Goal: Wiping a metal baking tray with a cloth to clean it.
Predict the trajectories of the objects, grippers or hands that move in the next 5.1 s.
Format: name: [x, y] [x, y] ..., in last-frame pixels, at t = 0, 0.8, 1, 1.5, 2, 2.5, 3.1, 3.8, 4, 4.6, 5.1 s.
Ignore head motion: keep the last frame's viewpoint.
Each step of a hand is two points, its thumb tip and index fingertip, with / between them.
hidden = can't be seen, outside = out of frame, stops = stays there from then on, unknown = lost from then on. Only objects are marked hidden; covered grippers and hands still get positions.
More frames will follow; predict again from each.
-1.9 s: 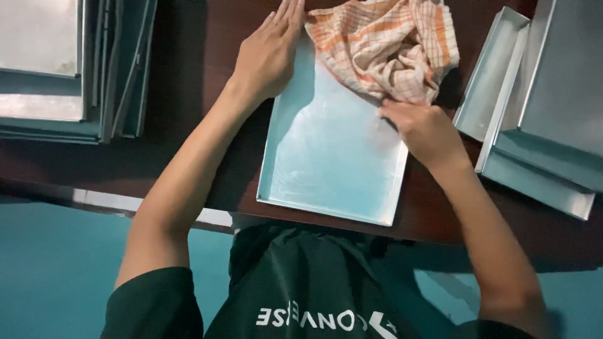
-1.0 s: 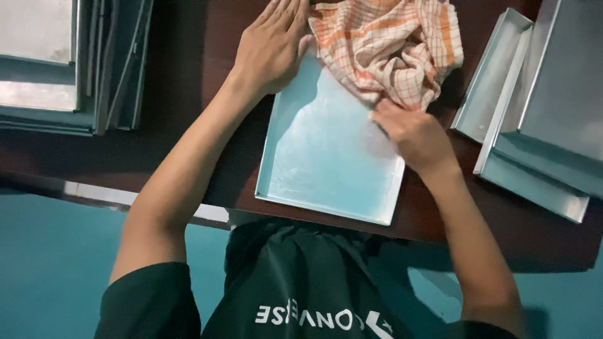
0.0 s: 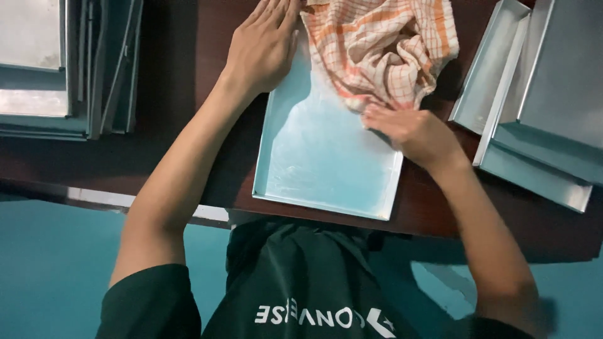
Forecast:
rectangular metal baking tray: [337, 117] [338, 116] [337, 117] [336, 117] [335, 116] [336, 117] [342, 114] [343, 113] [341, 117] [354, 106] [352, 134]
orange and white checked cloth: [382, 49] [381, 50] [380, 42] [380, 43] [380, 48] [381, 54] [386, 48] [390, 33] [395, 5] outside outside
left hand: [297, 31]/outside [306, 33]/outside [306, 34]/outside [306, 34]/outside [304, 34]/outside [306, 33]/outside [306, 33]/[301, 3] [303, 31]/outside [308, 33]/outside [297, 34]/outside [312, 22]/outside
right hand: [386, 125]/[365, 121] [372, 126]/[354, 120] [386, 112]/[374, 104] [369, 104]/[362, 102] [364, 116]/[358, 109] [368, 133]/[353, 125] [390, 114]/[377, 105] [421, 81]/[417, 70] [423, 36]/[426, 2] outside outside

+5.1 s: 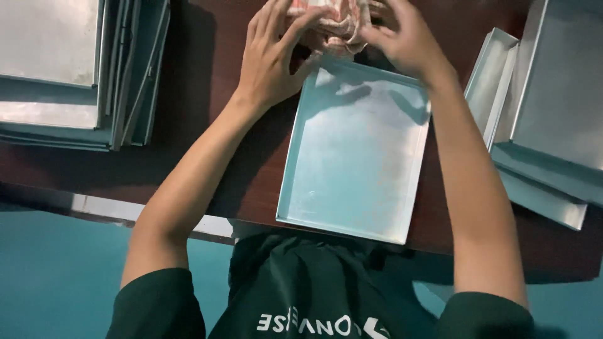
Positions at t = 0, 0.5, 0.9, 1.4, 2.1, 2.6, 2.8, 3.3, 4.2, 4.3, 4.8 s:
rectangular metal baking tray: [356, 151] [356, 147] [356, 146] [345, 87] [360, 87] [354, 113] [359, 113] stops
orange and white checked cloth: [334, 24] [310, 22] [209, 48] [212, 63] [209, 63] [223, 60] [207, 65] [208, 59] [205, 60] [203, 60] [208, 63]
left hand: [320, 50]/[319, 12] [289, 15]/[270, 31] [240, 44]/[212, 6] [246, 63]/[220, 56] [276, 68]/[273, 70] [269, 21]/[266, 9] [281, 39]/[282, 27] [282, 50]/[305, 25] [304, 59]/[316, 47] [291, 38]/[288, 2] [299, 73]/[315, 53]
right hand: [362, 31]/outside [425, 95]/[435, 81] [440, 89]/[435, 85] [443, 109]/[450, 115] [433, 108]/[443, 97] [437, 123]/[443, 99] [437, 131]/[450, 107] [438, 136]/[449, 112] stops

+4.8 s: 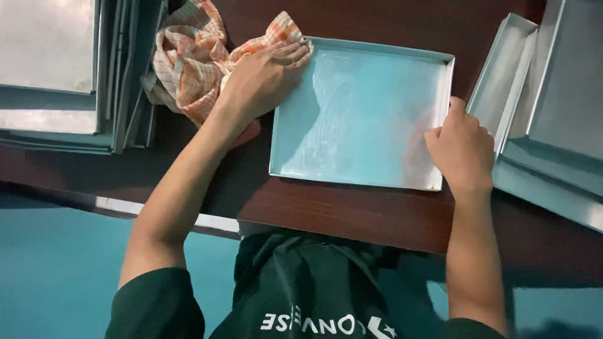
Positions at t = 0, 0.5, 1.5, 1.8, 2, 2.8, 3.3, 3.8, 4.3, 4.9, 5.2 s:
rectangular metal baking tray: [362, 114] [358, 118] [360, 124] [355, 123] stops
orange and white checked cloth: [203, 64] [200, 65] [211, 75] [209, 74] [210, 76] [213, 75] [215, 79] [216, 77] [214, 74] [213, 74] [209, 74]
left hand: [295, 71]/[310, 49] [291, 58]/[278, 68] [320, 95]/[301, 80] [327, 90]/[307, 53] [334, 94]/[302, 70] [335, 104]/[320, 53] [344, 122]/[330, 64] [343, 109]/[321, 56] [321, 77]/[334, 58] [317, 81]/[325, 57] [301, 68]/[307, 62]
right hand: [443, 132]/[455, 106] [431, 123]/[453, 90] [416, 62]/[420, 68] [421, 63]/[419, 69] [414, 63]/[418, 70] stops

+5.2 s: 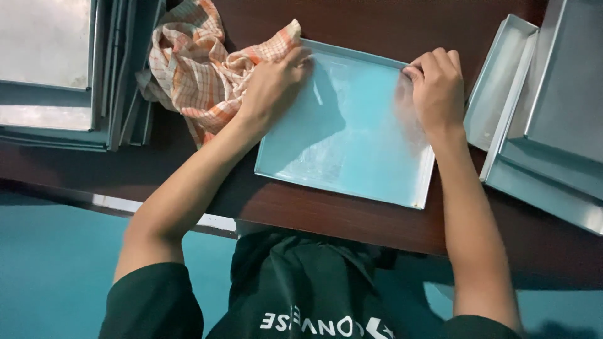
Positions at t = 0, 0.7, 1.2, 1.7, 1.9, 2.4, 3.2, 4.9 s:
orange and white checked cloth: [205, 73] [208, 77] [206, 77] [217, 78] [216, 76] [227, 79] [224, 75] [234, 47]
left hand: [299, 68]/[305, 63] [328, 97]/[306, 52] [331, 93]/[312, 51] [340, 114]/[341, 67] [345, 105]/[336, 56] [353, 125]/[354, 75] [337, 114]/[345, 65] [329, 27]/[316, 42]
right hand: [410, 67]/[415, 71] [410, 65]/[413, 72] [408, 66]/[412, 71] [409, 65]/[412, 72] [410, 66]/[413, 74] [408, 66]/[413, 72] [406, 68]/[409, 69] [448, 59]/[437, 40]

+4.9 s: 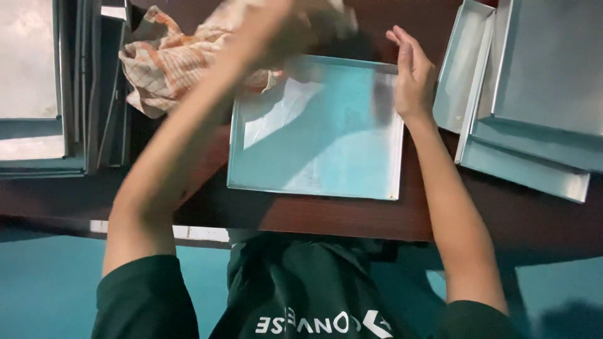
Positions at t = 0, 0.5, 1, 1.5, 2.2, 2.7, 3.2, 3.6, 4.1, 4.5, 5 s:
rectangular metal baking tray: [317, 126] [318, 126] [314, 125] [313, 125] [314, 125] [316, 128] [317, 125] [320, 127] [316, 118] [321, 119] [323, 116]
orange and white checked cloth: [203, 58] [234, 65] [238, 64] [224, 65] [230, 64] [234, 66] [217, 64] [200, 66] stops
left hand: [293, 30]/[283, 45] [367, 133]/[384, 89] [374, 139]/[385, 95] [348, 141]/[364, 79] [350, 155]/[368, 90] [369, 154]/[380, 87] [329, 136]/[299, 80] [307, 125]/[254, 105] [313, 113]/[269, 116] [311, 117]/[273, 110] [309, 139]/[270, 111]
right hand: [404, 47]/[393, 30] [409, 57]/[382, 35] [394, 59]/[384, 28] [388, 56]/[384, 28] [385, 58]/[387, 30] [383, 59]/[386, 30] [381, 59]/[386, 31] [377, 60]/[385, 32] [385, 55]/[388, 33] stops

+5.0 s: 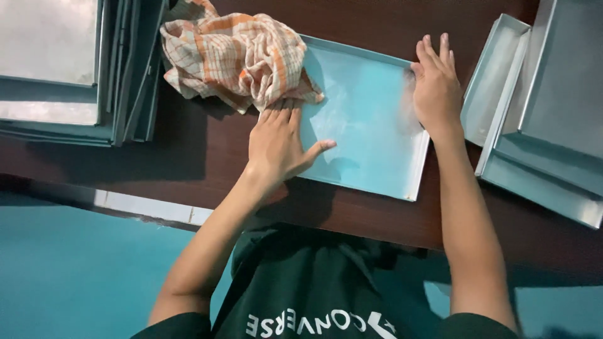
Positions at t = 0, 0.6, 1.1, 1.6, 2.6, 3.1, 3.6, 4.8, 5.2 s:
rectangular metal baking tray: [348, 117] [346, 118] [347, 120] [351, 124] [354, 120] [350, 121] [324, 127] [292, 133] [292, 141]
orange and white checked cloth: [240, 57] [240, 52] [211, 39] [213, 40] [224, 71] [293, 52] [375, 30] [400, 47] [417, 58]
left hand: [335, 138]/[297, 106] [337, 111]/[302, 91] [295, 66]/[276, 41] [259, 28]/[264, 11] [256, 65]/[239, 3] unknown
right hand: [418, 62]/[420, 43] [419, 62]/[420, 44] [419, 65]/[421, 43] [418, 66]/[420, 44] [414, 72]/[420, 49] [429, 73]/[412, 57] [392, 121]/[410, 118] [425, 107]/[455, 113] [329, 37]/[328, 22]

